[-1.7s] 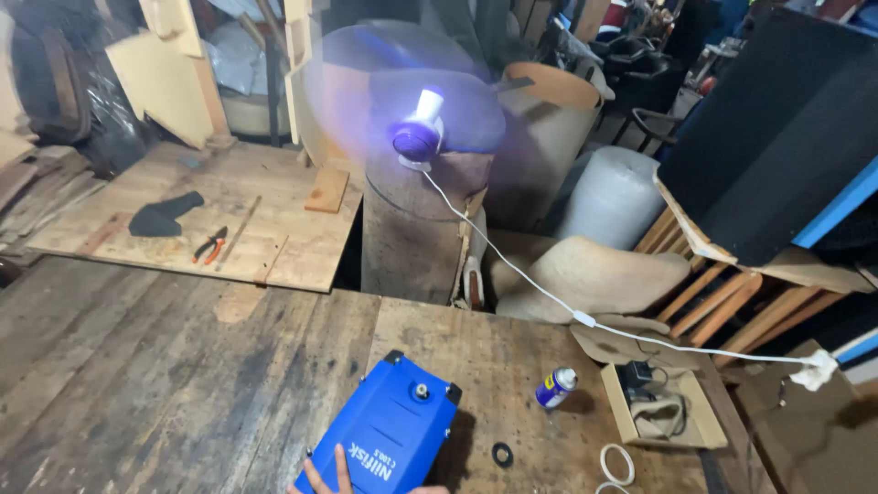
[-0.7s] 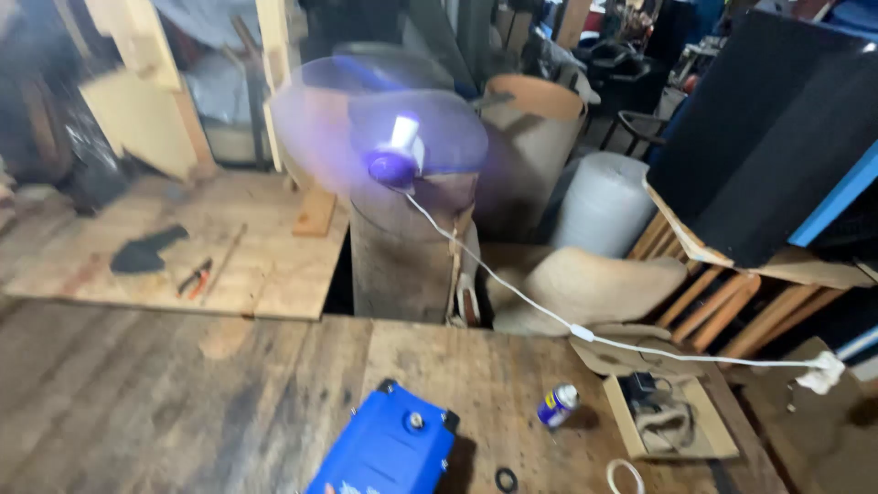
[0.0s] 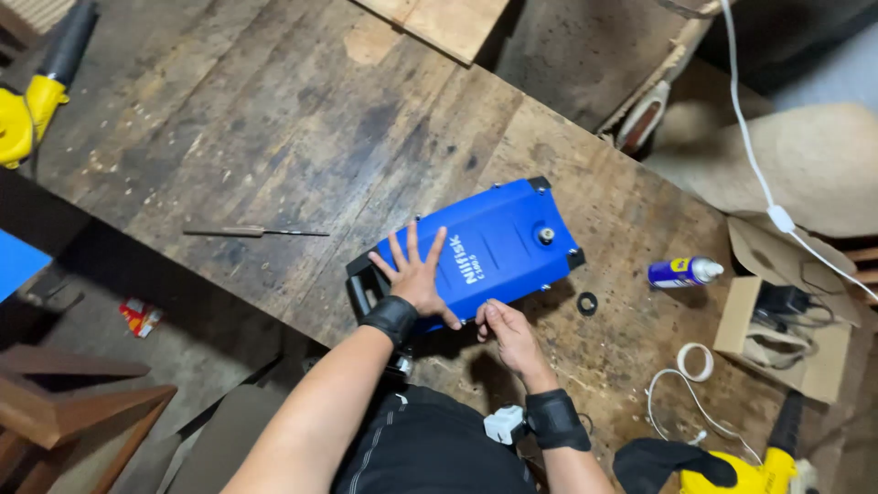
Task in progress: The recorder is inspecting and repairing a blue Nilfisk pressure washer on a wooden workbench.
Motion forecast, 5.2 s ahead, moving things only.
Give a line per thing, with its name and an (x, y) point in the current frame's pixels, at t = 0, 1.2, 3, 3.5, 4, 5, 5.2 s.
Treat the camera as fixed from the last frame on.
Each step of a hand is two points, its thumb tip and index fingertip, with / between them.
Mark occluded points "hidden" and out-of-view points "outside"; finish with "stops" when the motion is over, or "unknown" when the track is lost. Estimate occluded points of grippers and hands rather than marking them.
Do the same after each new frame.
blue Nilfisk pressure washer: (469, 258) (459, 270) (472, 259) (472, 268) (471, 279) (476, 258) (476, 261)
left hand: (457, 328)/(439, 227) (453, 337)/(438, 237) (435, 251)/(434, 229) unknown
right hand: (488, 305)/(479, 323) (462, 323)/(453, 334) unknown

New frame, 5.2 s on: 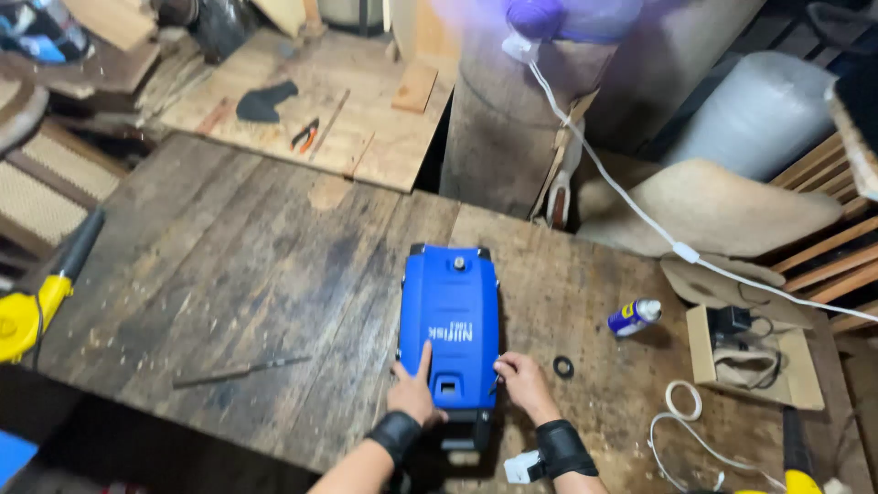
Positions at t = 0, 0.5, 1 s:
left hand: (447, 418)/(420, 341) (460, 415)/(456, 337) (459, 417)/(453, 338)
right hand: (496, 364)/(496, 367) (495, 405)/(493, 402) (486, 411)/(487, 405)

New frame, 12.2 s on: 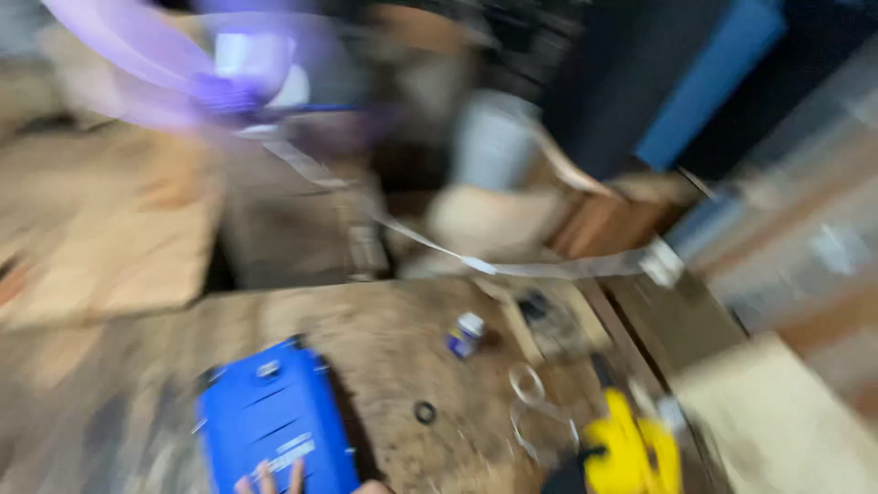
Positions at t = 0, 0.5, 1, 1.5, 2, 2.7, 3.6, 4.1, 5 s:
blue Nilfisk pressure washer: hidden hidden (257, 448) (269, 445) (239, 468) (263, 468) (273, 455) (254, 439) (246, 439)

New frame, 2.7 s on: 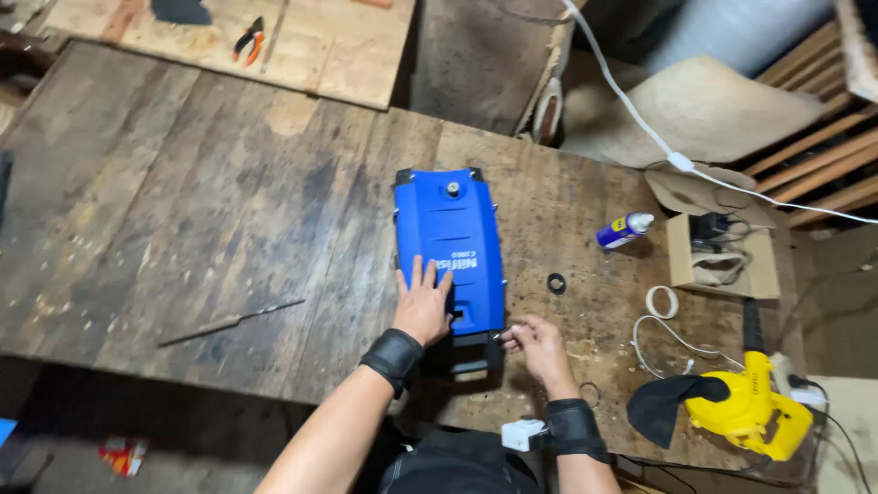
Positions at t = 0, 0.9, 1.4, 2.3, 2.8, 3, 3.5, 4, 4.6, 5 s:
blue Nilfisk pressure washer: (450, 263) (455, 260) (441, 245) (437, 242) (439, 243) (437, 241) (433, 243) (432, 239) (435, 240) (457, 237)
left hand: (448, 318)/(448, 271) (460, 291)/(453, 232) (467, 269)/(429, 234) (476, 279)/(431, 223) (483, 284)/(438, 225) (482, 284)/(437, 224) (484, 284)/(439, 223) (479, 283)/(436, 222) (486, 287)/(440, 225) (481, 243)/(470, 224)
right hand: (516, 324)/(507, 315) (540, 322)/(528, 328) (549, 330)/(536, 335) (522, 320)/(519, 317) (519, 316)/(520, 314) (519, 313)/(518, 311) (503, 316)/(503, 312) (507, 305)/(494, 314) (499, 307)/(503, 320) (458, 249)/(440, 237)

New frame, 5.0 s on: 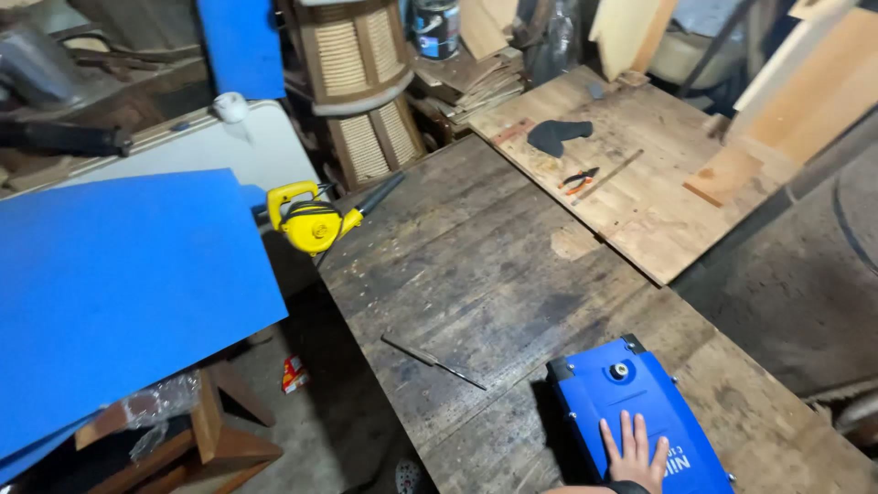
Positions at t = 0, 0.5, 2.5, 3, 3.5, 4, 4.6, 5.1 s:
blue Nilfisk pressure washer: (642, 439) (609, 406) hidden (611, 412) (605, 415) (603, 418) (598, 394) (597, 401)
left hand: (668, 468)/(666, 438) (636, 487)/(622, 389) unknown
right hand: (634, 450)/(621, 423) outside outside outside outside outside outside outside

